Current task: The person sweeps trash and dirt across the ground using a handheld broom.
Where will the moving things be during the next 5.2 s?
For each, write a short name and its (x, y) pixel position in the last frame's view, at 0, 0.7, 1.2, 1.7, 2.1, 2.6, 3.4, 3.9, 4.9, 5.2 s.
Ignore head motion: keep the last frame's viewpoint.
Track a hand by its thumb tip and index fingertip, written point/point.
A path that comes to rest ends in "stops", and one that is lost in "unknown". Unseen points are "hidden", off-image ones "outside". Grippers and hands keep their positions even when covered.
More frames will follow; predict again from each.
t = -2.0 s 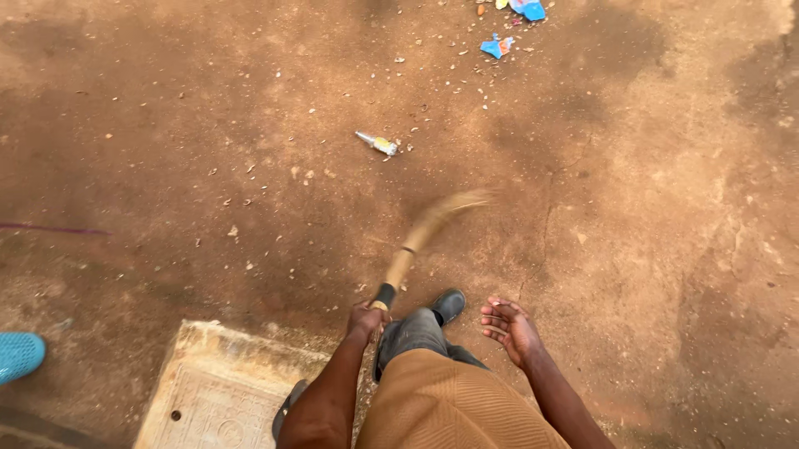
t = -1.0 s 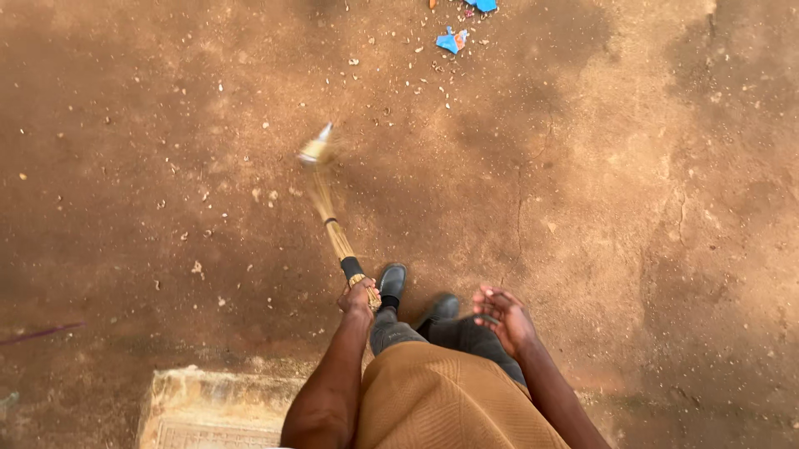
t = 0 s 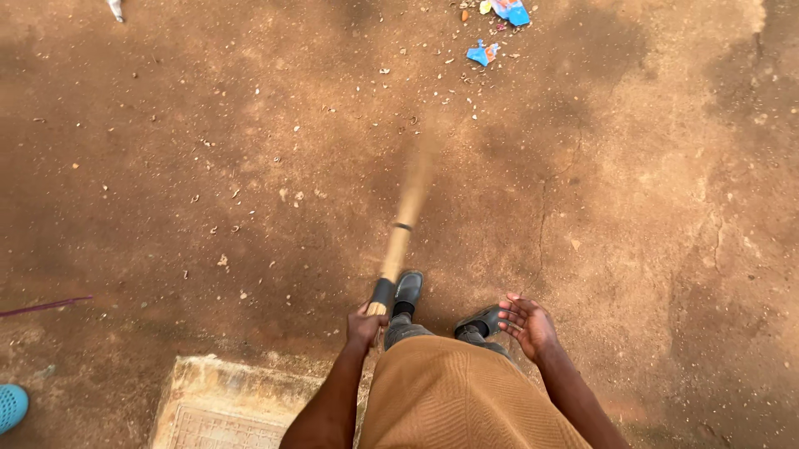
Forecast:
straw hand broom: (402, 228) (442, 189) (343, 160) (394, 177) (434, 177) (355, 170) (403, 143) (530, 201) (442, 210) (479, 196)
left hand: (384, 317)/(378, 304) (418, 273)/(411, 261) (412, 231)/(398, 224) (414, 228)/(404, 221) (438, 254)/(431, 245) (420, 233)/(411, 229) (448, 228)/(438, 219) (471, 244)/(473, 244) (394, 225)/(399, 227) (389, 222)/(395, 223)
right hand: (518, 297)/(508, 296) (524, 291)/(515, 289) (530, 295)/(521, 290) (523, 285)/(515, 280) (546, 302)/(536, 298) (542, 295)/(533, 291) (529, 260)/(520, 258) (465, 227)/(461, 231) (467, 280)/(475, 249) (472, 282)/(491, 253)

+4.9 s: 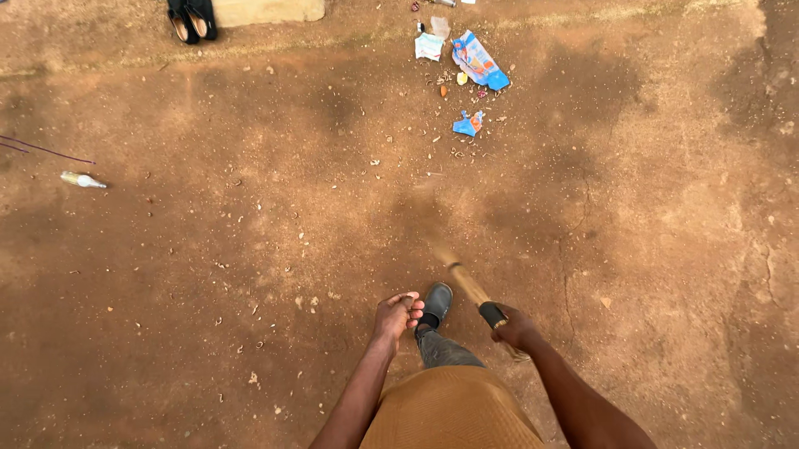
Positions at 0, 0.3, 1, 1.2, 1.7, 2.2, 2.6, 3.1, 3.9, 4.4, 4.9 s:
straw hand broom: (457, 268) (490, 249) (487, 242) (536, 263) (477, 270) (512, 253) (501, 252) (488, 245) (491, 237) (527, 228) (446, 244)
left hand: (412, 296)/(417, 296) (406, 294)/(412, 293) (403, 292)/(408, 290) (404, 297)/(411, 297) (403, 295)/(409, 294) (404, 295)/(410, 294) (402, 297)/(410, 294) (403, 296)/(409, 294) (396, 294)/(402, 292) (395, 299)/(401, 297) (393, 286)/(401, 289)
right hand: (496, 337)/(498, 302) (502, 339)/(515, 305) (499, 337)/(513, 304) (500, 311)/(508, 309) (546, 363)/(540, 320) (500, 298)/(508, 294) (541, 347)/(546, 309) (512, 304)/(518, 286) (507, 306)/(518, 292) (519, 321)/(539, 286) (517, 312)/(509, 274)

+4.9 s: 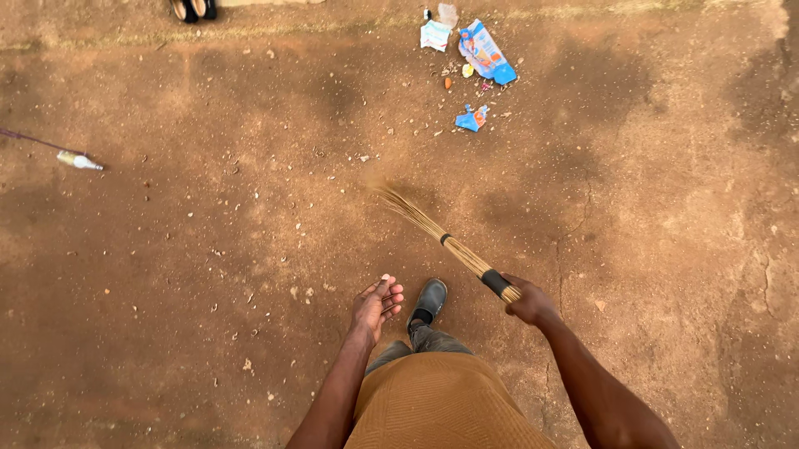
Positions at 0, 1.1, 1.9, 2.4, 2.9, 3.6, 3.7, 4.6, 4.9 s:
straw hand broom: (446, 238) (523, 212) (508, 235) (501, 237) (531, 210) (447, 195) (479, 183) (505, 168) (575, 190)
small blue wrapper scrap: (471, 118) (471, 118) (471, 118) (471, 118) (471, 118) (408, 69) (405, 78) stops
left hand: (385, 279)/(395, 281) (392, 250)/(402, 256) (417, 219)/(425, 226) (412, 215)/(420, 220) (413, 211)/(421, 216) (406, 207)/(415, 213) (406, 206)/(416, 211) (402, 217)/(411, 220) (411, 233)/(421, 237)
right hand: (510, 314)/(506, 275) (504, 300)/(524, 279) (527, 336)/(539, 302) (519, 306)/(531, 278) (557, 318)/(571, 283) (529, 270)/(516, 231) (545, 279)/(538, 237) (560, 271)/(561, 231) (544, 241)/(559, 233)

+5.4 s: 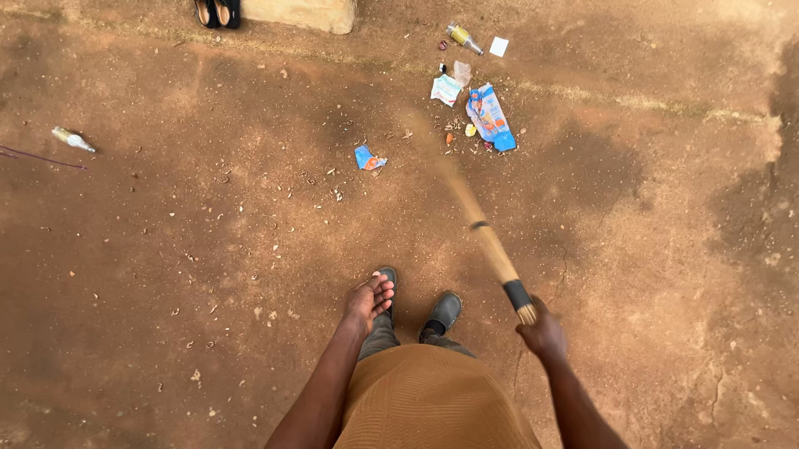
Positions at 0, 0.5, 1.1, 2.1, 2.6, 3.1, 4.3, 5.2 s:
straw hand broom: (478, 226) (475, 260) (551, 266) (514, 236) (509, 210) (446, 263) (518, 221) (531, 209)
left hand: (376, 275)/(385, 280) (381, 274)/(389, 278) (379, 275)/(387, 278) (372, 271)/(381, 274) (375, 255)/(384, 260) (384, 248)/(393, 253) (392, 244)/(399, 249) (398, 257)/(406, 262)
right hand: (520, 329)/(525, 295) (496, 341)/(513, 310) (507, 308)/(516, 304) (507, 288)/(526, 277) (502, 306)/(522, 272) (497, 338)/(497, 300) (510, 314)/(527, 285) (522, 299)/(541, 271)

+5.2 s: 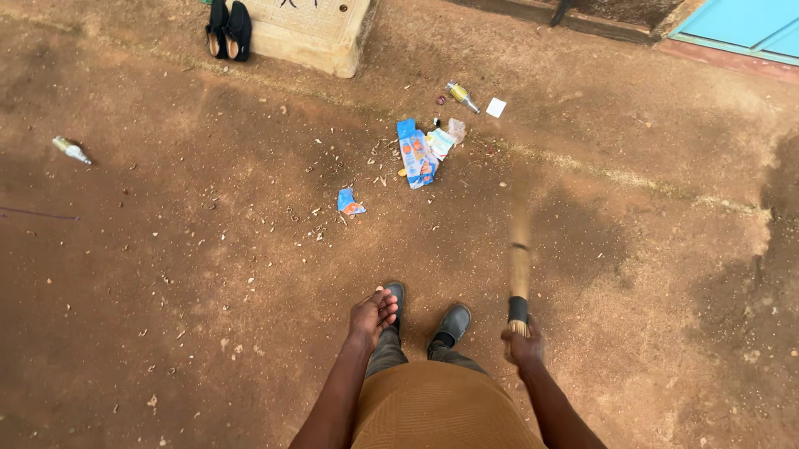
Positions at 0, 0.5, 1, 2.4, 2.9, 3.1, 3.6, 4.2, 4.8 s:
straw hand broom: (519, 247) (446, 259) (549, 303) (443, 301) (609, 376) (530, 287) (571, 266) (475, 235) (559, 253)
left hand: (380, 289)/(389, 294) (388, 291)/(396, 297) (397, 295)/(405, 298) (410, 288)/(417, 294) (381, 284)/(388, 289) (393, 277)/(401, 284) (399, 267)/(407, 272) (399, 266)/(408, 271) (407, 263)/(414, 268)
right hand: (504, 339)/(527, 310) (515, 339)/(513, 299) (503, 344)/(509, 349) (502, 420)/(505, 376) (566, 374)/(571, 378) (522, 337)/(535, 317) (564, 366)/(579, 336) (517, 310)/(519, 282) (539, 307)/(550, 303)

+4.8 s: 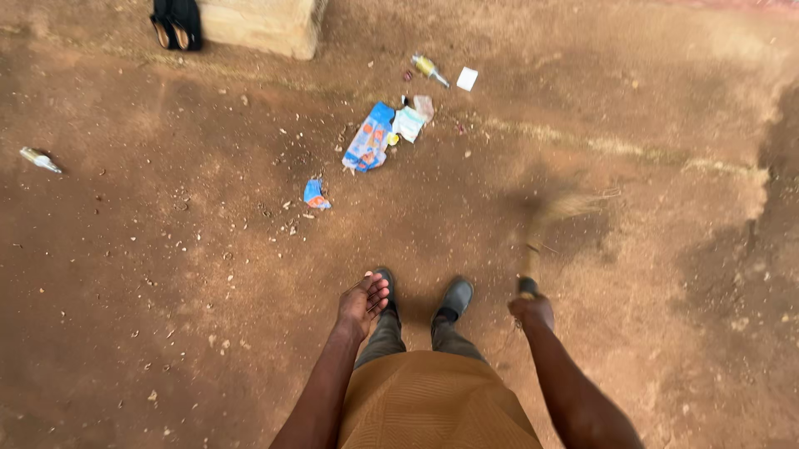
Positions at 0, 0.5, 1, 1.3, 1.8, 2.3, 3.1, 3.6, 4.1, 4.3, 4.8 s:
straw hand broom: (532, 247) (506, 244) (438, 239) (455, 236) (483, 213) (494, 204) (421, 183) (515, 208) (409, 162) (463, 151) (397, 195)
large blue and orange wrapper: (370, 138) (370, 138) (370, 138) (320, 149) (322, 132) stops
crumpled white packet: (407, 123) (407, 123) (407, 123) (407, 123) (407, 123) (407, 123) (407, 123) (407, 123) (366, 67) (354, 57) (354, 57)
translucent plastic scrap: (423, 106) (423, 106) (423, 106) (423, 106) (423, 106) (423, 106) (423, 106) (423, 106) (321, 87) (338, 110) (363, 145)
left hand: (369, 274)/(379, 278) (368, 272)/(378, 275) (365, 268)/(376, 271) (365, 263)/(374, 266) (362, 269)/(371, 273) (362, 264)/(372, 267) (440, 245)/(442, 249) (490, 258)/(480, 254) (464, 219)/(464, 220) (484, 226)/(478, 223) (429, 250)/(425, 253)
right hand: (515, 305)/(527, 298) (551, 358)/(565, 319) (482, 314)/(484, 289) (523, 342)/(523, 307) (507, 273)/(516, 254) (531, 308)/(541, 277) (475, 278)/(494, 246) (522, 285)/(519, 268) (570, 284)/(566, 275) (568, 271)/(564, 261) (576, 265)/(571, 256)

